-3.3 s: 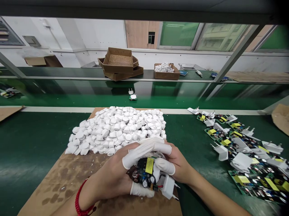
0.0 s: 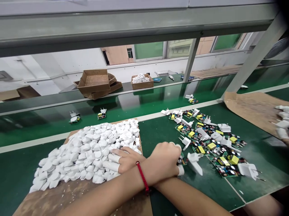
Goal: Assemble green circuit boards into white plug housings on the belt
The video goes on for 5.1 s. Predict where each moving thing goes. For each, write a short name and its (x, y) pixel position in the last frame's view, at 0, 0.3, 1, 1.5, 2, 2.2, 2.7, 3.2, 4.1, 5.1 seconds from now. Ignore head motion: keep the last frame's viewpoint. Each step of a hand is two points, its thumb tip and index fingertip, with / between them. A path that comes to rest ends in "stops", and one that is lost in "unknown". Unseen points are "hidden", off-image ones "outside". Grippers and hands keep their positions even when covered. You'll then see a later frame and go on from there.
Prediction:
green circuit board with white plug: (185, 160) (118, 123) (98, 162) (95, 166) (95, 165) (95, 165) (97, 165) (105, 181) (101, 202) (103, 199)
small white pad: hidden hidden hidden hidden hidden hidden (126, 182) (107, 178) (101, 203) (100, 199)
left hand: (177, 167)/(178, 159) (117, 122)/(129, 118) (88, 167)/(97, 161) (78, 174)/(92, 161) (78, 173)/(94, 160) (78, 174)/(93, 162) (81, 174)/(94, 161) (90, 197)/(117, 162) outside/(107, 184) (99, 199)/(112, 191)
right hand: (118, 170)/(119, 175) (127, 158)/(124, 156) (123, 180)/(127, 174) (122, 192)/(129, 179) (123, 187)/(128, 182) (122, 196)/(130, 191) (124, 181)/(126, 181) (113, 179)/(103, 176) (102, 211)/(99, 164) (98, 215)/(95, 189)

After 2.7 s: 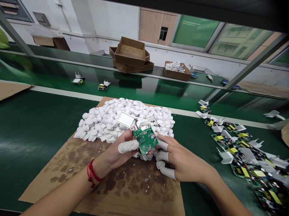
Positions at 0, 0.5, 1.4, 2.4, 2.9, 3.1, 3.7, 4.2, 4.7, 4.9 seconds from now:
green circuit board with white plug: (145, 139) (151, 158) (154, 177) (153, 175) (149, 176) (151, 174) (153, 163) (153, 167) (153, 165) (154, 164)
small white pad: (160, 164) (160, 158) (163, 182) (162, 178) (160, 179) (161, 177) (161, 160) (162, 164) (160, 163) (159, 161)
left hand: (140, 144)/(146, 135) (161, 174)/(171, 146) (156, 199)/(172, 167) (156, 176)/(166, 172) (158, 191)/(167, 169) (162, 208)/(165, 178) (158, 187)/(163, 147) (158, 183)/(164, 151) (164, 190)/(166, 145) (169, 190)/(165, 146)
right hand: (160, 163)/(159, 164) (164, 161)/(159, 154) (170, 192)/(149, 139) (163, 193)/(151, 164) (165, 190)/(150, 160) (161, 180)/(153, 159) (162, 155)/(150, 148) (159, 162)/(154, 167) (161, 153)/(155, 164) (158, 158)/(145, 154)

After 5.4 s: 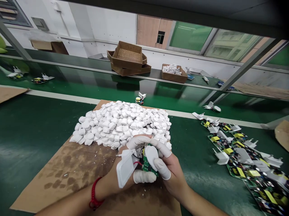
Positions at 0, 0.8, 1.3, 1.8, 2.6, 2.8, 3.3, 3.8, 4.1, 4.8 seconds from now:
green circuit board with white plug: (146, 161) (146, 169) (144, 162) (137, 146) (157, 207) (156, 201) (149, 172) (147, 176) (147, 180) (148, 185)
small white pad: (151, 157) (153, 162) (150, 159) (141, 143) hidden hidden hidden hidden hidden hidden
small white pad: hidden hidden hidden hidden hidden hidden (178, 140) (160, 172) (160, 174) (162, 187)
right hand: (154, 160)/(148, 140) (151, 171)/(143, 137) (153, 179)/(144, 137) (171, 144)/(162, 128) (150, 155)/(151, 154) (151, 150)/(150, 150) (179, 142)/(172, 141) (167, 176)/(151, 153) (166, 175)/(153, 165) (171, 196)/(152, 175)

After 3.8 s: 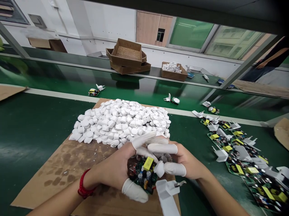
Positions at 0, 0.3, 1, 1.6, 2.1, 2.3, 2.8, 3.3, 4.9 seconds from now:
green circuit board with white plug: (145, 173) (145, 177) (146, 180) (147, 182) (151, 184) (149, 184) (151, 167) (149, 151) (162, 96)
small white pad: (159, 169) (159, 171) (161, 183) (161, 184) (162, 185) (161, 177) (157, 163) hidden hidden
left hand: (145, 215)/(158, 134) outside/(156, 135) outside/(156, 139) outside/(173, 151) outside/(155, 146) outside/(155, 147) (153, 199)/(158, 144) (145, 160)/(153, 134) (163, 205)/(167, 192)
right hand: (165, 173)/(150, 150) (165, 172)/(151, 162) (169, 192)/(151, 172) outside/(157, 201) (172, 180)/(146, 178) unknown

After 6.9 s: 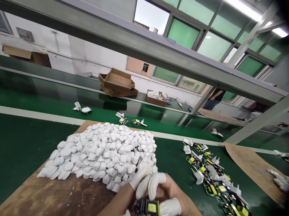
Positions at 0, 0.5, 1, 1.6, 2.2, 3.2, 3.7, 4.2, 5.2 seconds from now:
green circuit board with white plug: (148, 208) (150, 206) (152, 204) (146, 199) (146, 202) (141, 198) (144, 209) (144, 211) (144, 201)
small white pad: hidden hidden hidden hidden (153, 166) (150, 194) (152, 207) (152, 214) (147, 198)
right hand: outside/(157, 205) (163, 158)/(161, 160) (157, 174)/(155, 175) (159, 192)/(163, 186) (154, 166)/(154, 166) (148, 207)/(145, 190) (156, 215)/(132, 189) outside/(134, 193) (160, 176)/(143, 192)

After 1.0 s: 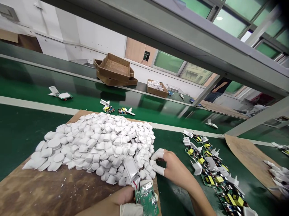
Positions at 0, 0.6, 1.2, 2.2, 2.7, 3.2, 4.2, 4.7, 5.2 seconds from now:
green circuit board with white plug: (147, 200) (140, 195) (140, 200) (135, 194) (138, 204) (139, 205) (139, 194) (139, 192) (137, 191)
small white pad: hidden hidden (150, 158) (145, 190) (146, 205) (146, 209) (142, 191) (142, 190) (140, 185)
left hand: (148, 212)/(155, 202) outside/(149, 165) outside/(156, 177) (146, 204)/(150, 174) (133, 177)/(136, 159) (142, 180)/(143, 165) (137, 171)/(141, 165) (138, 188)/(139, 167) (136, 178)/(140, 168)
right hand: (154, 166)/(152, 167) (155, 188)/(160, 183) (151, 158)/(151, 158) (142, 205)/(139, 185) outside/(126, 183) outside/(128, 186) (157, 171)/(138, 186) (142, 182)/(141, 200) (147, 174)/(134, 168)

